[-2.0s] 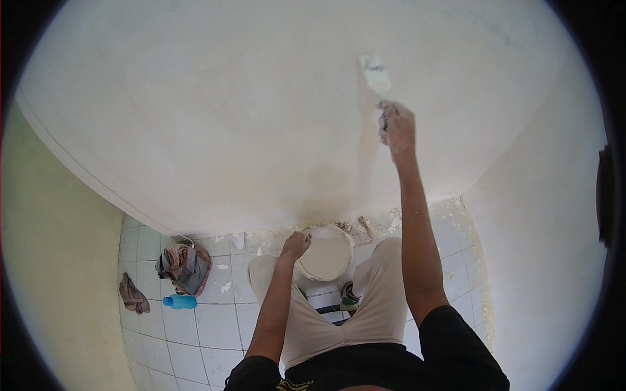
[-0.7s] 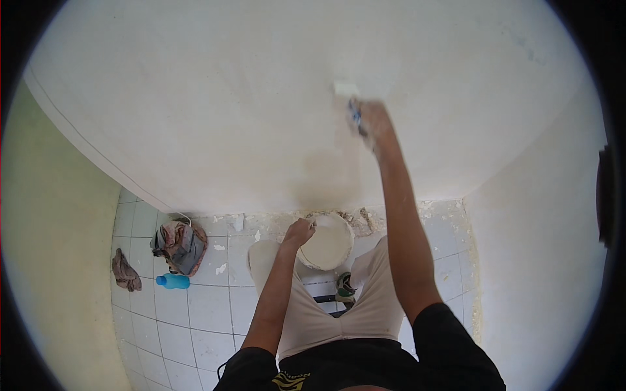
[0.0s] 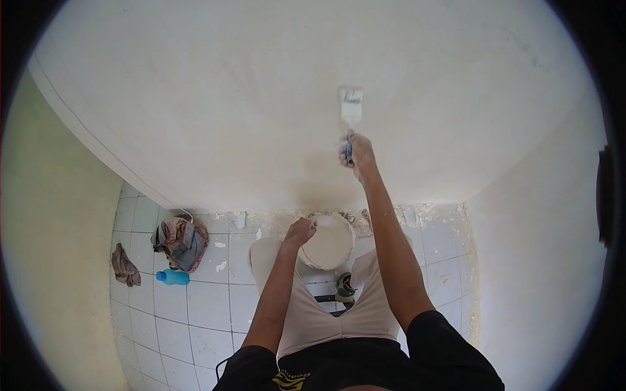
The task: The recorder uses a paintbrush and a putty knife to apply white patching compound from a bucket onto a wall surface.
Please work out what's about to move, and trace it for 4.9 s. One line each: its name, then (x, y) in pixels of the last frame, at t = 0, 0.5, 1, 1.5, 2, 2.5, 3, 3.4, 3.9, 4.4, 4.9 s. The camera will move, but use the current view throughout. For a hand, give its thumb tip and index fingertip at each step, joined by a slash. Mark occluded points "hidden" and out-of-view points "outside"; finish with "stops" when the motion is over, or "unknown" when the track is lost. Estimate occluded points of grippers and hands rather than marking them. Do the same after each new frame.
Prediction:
paintbrush with blue handle: (350, 117) (361, 108) (364, 51) (360, 158) (378, 27) (357, 147) (382, 18) (380, 128) (369, 54) (350, 101) (345, 155)
right hand: (353, 130)/(344, 140) (358, 104)/(356, 112) (367, 68)/(358, 78) (361, 155)/(357, 165) (382, 42)/(370, 54) (360, 149)/(353, 158) (391, 24)/(376, 39) (387, 139)/(379, 148) (373, 56)/(369, 71) (351, 118)/(344, 126) (352, 176)/(344, 182)

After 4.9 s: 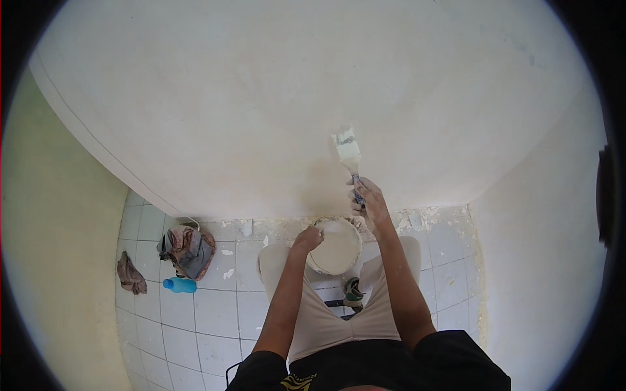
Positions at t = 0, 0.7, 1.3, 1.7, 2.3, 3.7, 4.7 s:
paintbrush with blue handle: (351, 162) (365, 193) (325, 43) (331, 146) (348, 50) (366, 40) (341, 37)
right hand: (359, 183)/(351, 188) (370, 208)/(365, 210) (329, 65)/(321, 73) (334, 158)/(328, 168) (352, 64)/(348, 76) (370, 73)/(361, 84) (345, 67)/(340, 82)

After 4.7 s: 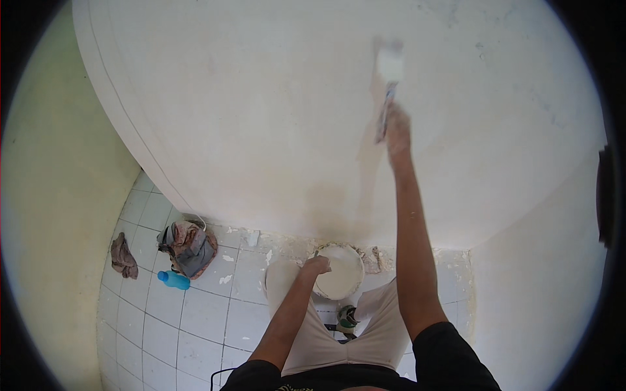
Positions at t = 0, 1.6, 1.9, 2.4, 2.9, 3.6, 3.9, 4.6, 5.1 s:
paintbrush with blue handle: (390, 78) (388, 211) (386, 153) (371, 135) (375, 155) (356, 167) (372, 177) (367, 177) (363, 76)
right hand: (388, 106)/(381, 120) (385, 233)/(381, 233) (391, 179)/(390, 179) (388, 152)/(390, 146) (390, 171)/(380, 181) (362, 182)/(360, 187) (370, 189)/(363, 197) (371, 181)/(365, 194) (360, 109)/(358, 108)

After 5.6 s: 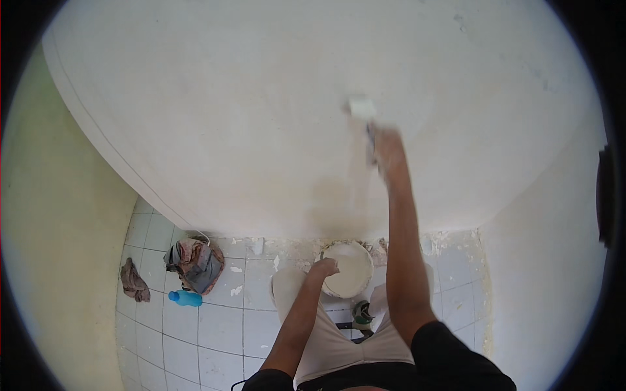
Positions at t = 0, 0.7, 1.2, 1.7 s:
paintbrush with blue handle: (366, 117) (350, 204) (373, 260) (369, 266)
left hand: (338, 272)/(334, 268) (334, 272)/(329, 268) (327, 263)/(320, 267) (337, 257)/(340, 261)
right hand: (369, 126)/(369, 143) (357, 211)/(355, 221) (373, 269)/(379, 265) (369, 274)/(374, 273)

